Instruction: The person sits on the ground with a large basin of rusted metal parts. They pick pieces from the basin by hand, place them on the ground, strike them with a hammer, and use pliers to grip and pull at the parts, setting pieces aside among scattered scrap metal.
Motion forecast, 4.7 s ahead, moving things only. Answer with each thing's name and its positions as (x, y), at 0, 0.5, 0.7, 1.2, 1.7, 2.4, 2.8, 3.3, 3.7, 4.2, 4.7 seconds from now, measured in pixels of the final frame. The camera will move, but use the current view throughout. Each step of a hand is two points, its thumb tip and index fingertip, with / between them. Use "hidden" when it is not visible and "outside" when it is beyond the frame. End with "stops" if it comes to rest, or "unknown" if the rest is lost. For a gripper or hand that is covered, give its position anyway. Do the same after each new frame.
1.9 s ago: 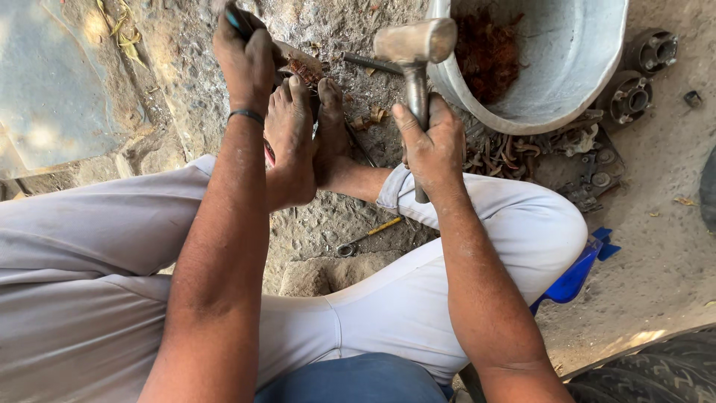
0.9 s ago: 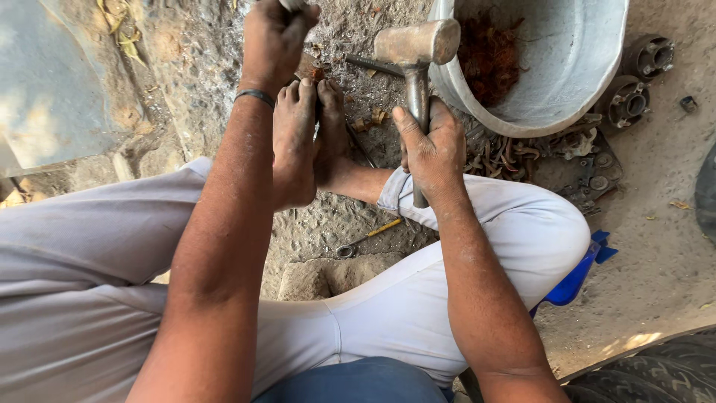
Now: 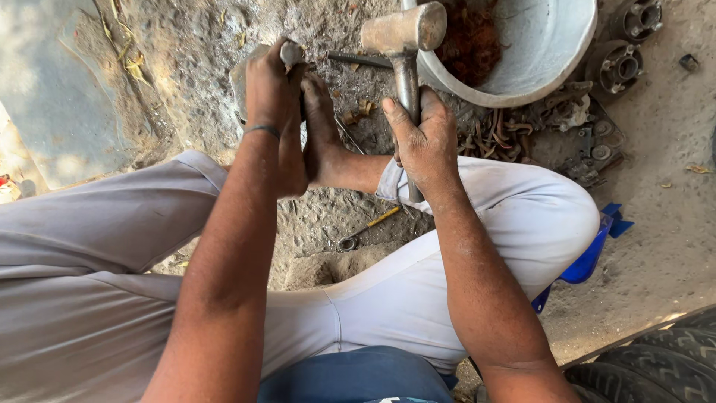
steel-handled hammer: (405, 65) (377, 47) (348, 49) outside (395, 53) (398, 59) (333, 62) (377, 52) (374, 52) (390, 48) (371, 46)
blue-green steel chisel: (291, 56) (306, 52) (310, 53) (317, 51) (285, 45) (290, 43) (296, 44) (304, 46) (267, 39) (287, 41) (296, 38)
left hand: (310, 59)/(292, 34) (316, 61)/(309, 40) (321, 62)/(312, 49) (319, 64)/(314, 40) (303, 52)/(293, 51) (308, 51)/(294, 41) unknown
right hand: (387, 101)/(398, 117) (360, 87)/(377, 86) (328, 72)/(335, 84) (495, 4)/(470, 34) (373, 99)/(381, 110) (374, 96)/(388, 108) (327, 87)/(341, 87) (344, 61)/(350, 75) (357, 86)/(366, 94) (368, 73)/(384, 90) (355, 78)/(372, 86)

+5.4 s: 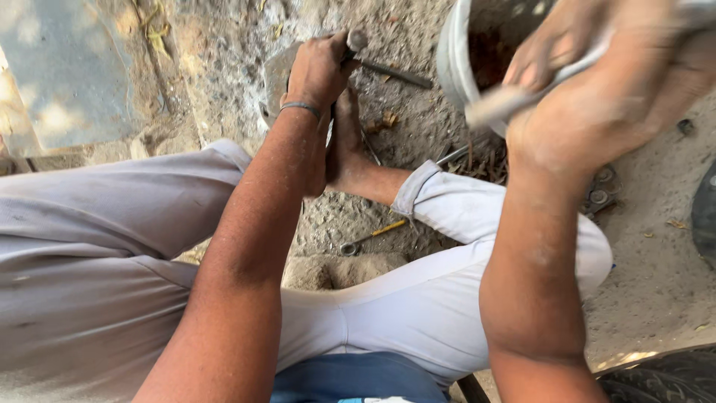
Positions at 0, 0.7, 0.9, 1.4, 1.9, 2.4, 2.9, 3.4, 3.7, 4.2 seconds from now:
steel-handled hammer: (604, 47) (460, 67) (454, 65) (422, 69) (430, 71) (394, 73) (526, 61) (425, 82) (395, 100) (366, 173)
blue-green steel chisel: (352, 45) (309, 22) (331, 36) (360, 53) (357, 40) (353, 51) (362, 60) (322, 44) (318, 20) (391, 77)
left hand: (363, 57)/(353, 41) (336, 32)/(323, 29) (349, 48)/(338, 40) (368, 64)/(358, 54) (369, 56)/(355, 39) (365, 64)/(356, 44) (366, 72)/(360, 56) (346, 42)/(337, 41) (342, 8)/(335, 7) (391, 64)/(380, 44)
right hand: (593, 26)/(535, 60) (424, 98)/(428, 113) (420, 99)/(424, 113) (401, 105)/(414, 115) (402, 104)/(420, 116) (381, 103)/(392, 107) (464, 76)/(462, 94) (395, 105)/(402, 109) (378, 117)/(393, 113) (371, 93)/(382, 96)

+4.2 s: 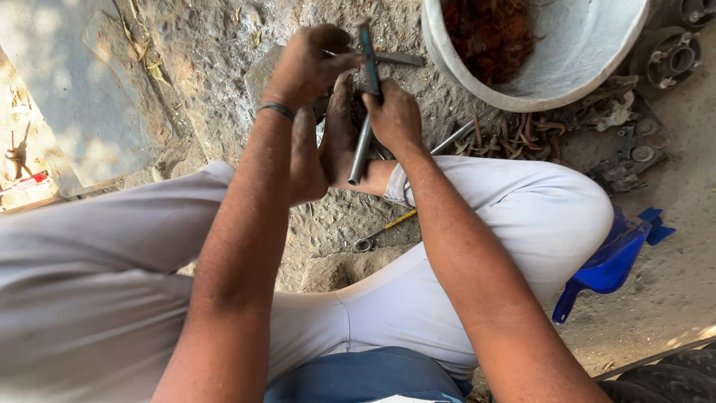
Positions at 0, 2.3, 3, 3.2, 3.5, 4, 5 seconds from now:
blue-green steel chisel: (370, 65) (426, 86) stops
copper wire coil piece: hidden hidden (95, 43) (178, 55) (244, 60) (239, 42) (232, 11)
large grey metal basin: (535, 27) (232, 68) (274, 61) (270, 65) (243, 74) stops
right hand: (355, 86)/(369, 86) (327, 152)/(339, 152) (275, 160)/(277, 134) (271, 153)/(268, 127) (230, 165)/(236, 118) (266, 169)/(277, 146) (397, 97)/(381, 104)

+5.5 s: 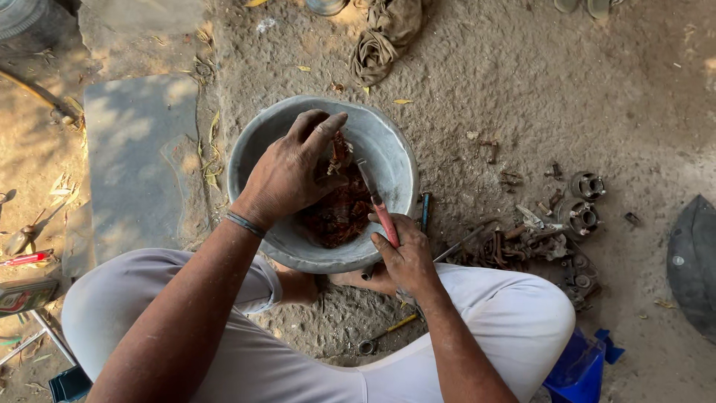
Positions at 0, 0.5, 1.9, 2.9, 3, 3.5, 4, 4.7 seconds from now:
copper wire coil piece: (339, 153) (345, 149) (340, 152) (322, 140) (321, 144) (309, 133) (313, 151) (343, 155)
left hand: (346, 180)/(344, 113) (354, 175)/(341, 117) (355, 161)/(347, 151) (347, 145)/(339, 142) (345, 151)/(335, 145) (337, 134)/(327, 139) (333, 136)/(329, 147) (356, 154)/(350, 156)
right hand: (372, 233)/(374, 214) (372, 228)/(380, 225) (366, 240)/(370, 238) (379, 241)/(389, 236) (378, 242)/(388, 235) (377, 245)/(386, 236) (383, 239)/(392, 231) (380, 244)/(388, 224)

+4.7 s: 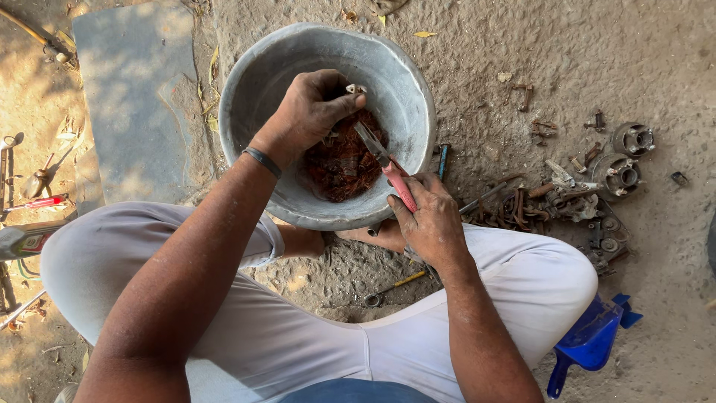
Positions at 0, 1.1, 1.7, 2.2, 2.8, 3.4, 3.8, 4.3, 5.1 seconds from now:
copper wire coil piece: (349, 98) (328, 109) (354, 117) (349, 118) (339, 116) (339, 110) (342, 110) (347, 111) (324, 85)
red-handled pliers: (387, 165) (364, 175) (387, 168) (384, 172) (364, 173) (377, 172) (386, 171) (369, 175) (377, 170)
left hand: (364, 97)/(358, 100) (337, 53)/(348, 95) (367, 90)/(357, 102) (369, 84)/(365, 110) (346, 65)/(358, 93) (349, 79)/(350, 98) (372, 108)/(362, 114) (355, 72)/(373, 105) (314, 56)/(332, 65)
right hand: (389, 200)/(400, 179) (368, 207)/(361, 218) (390, 203)/(400, 177) (384, 206)/(384, 197) (372, 205)/(363, 221) (379, 211)/(382, 200) (387, 207)/(396, 184) (380, 208)/(378, 230) (373, 206)/(368, 204)

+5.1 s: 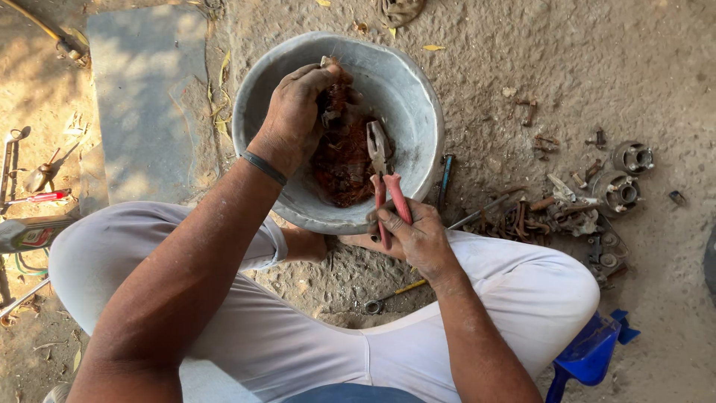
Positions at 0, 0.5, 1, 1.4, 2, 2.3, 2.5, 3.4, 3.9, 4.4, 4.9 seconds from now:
copper wire coil piece: (338, 92) (360, 92) (348, 102) (364, 96) (371, 110) (355, 107) (307, 73) (354, 105) (380, 110) (374, 111) (363, 103)
red-handled pliers: (385, 177) (397, 171) (395, 172) (375, 178) (383, 175) (370, 175) (356, 193) (387, 172) (398, 168) (390, 173) (369, 188)
left hand: (330, 64)/(347, 73) (368, 87)/(368, 85) (351, 84)/(345, 83) (352, 89)/(360, 91) (380, 119)/(377, 115) (366, 109)/(354, 117) (314, 63)/(315, 70) (355, 100)/(360, 93) (373, 129)/(383, 100) (378, 131)/(384, 98) (391, 100)/(384, 116)
right hand: (380, 212)/(374, 210) (388, 210)/(391, 182) (386, 212)/(387, 189) (375, 213)/(363, 199) (378, 208)/(377, 222) (364, 209)/(367, 215) (354, 226)/(364, 233) (381, 216)/(385, 204) (390, 211)/(392, 188) (379, 213)/(389, 207) (366, 220)/(358, 206)

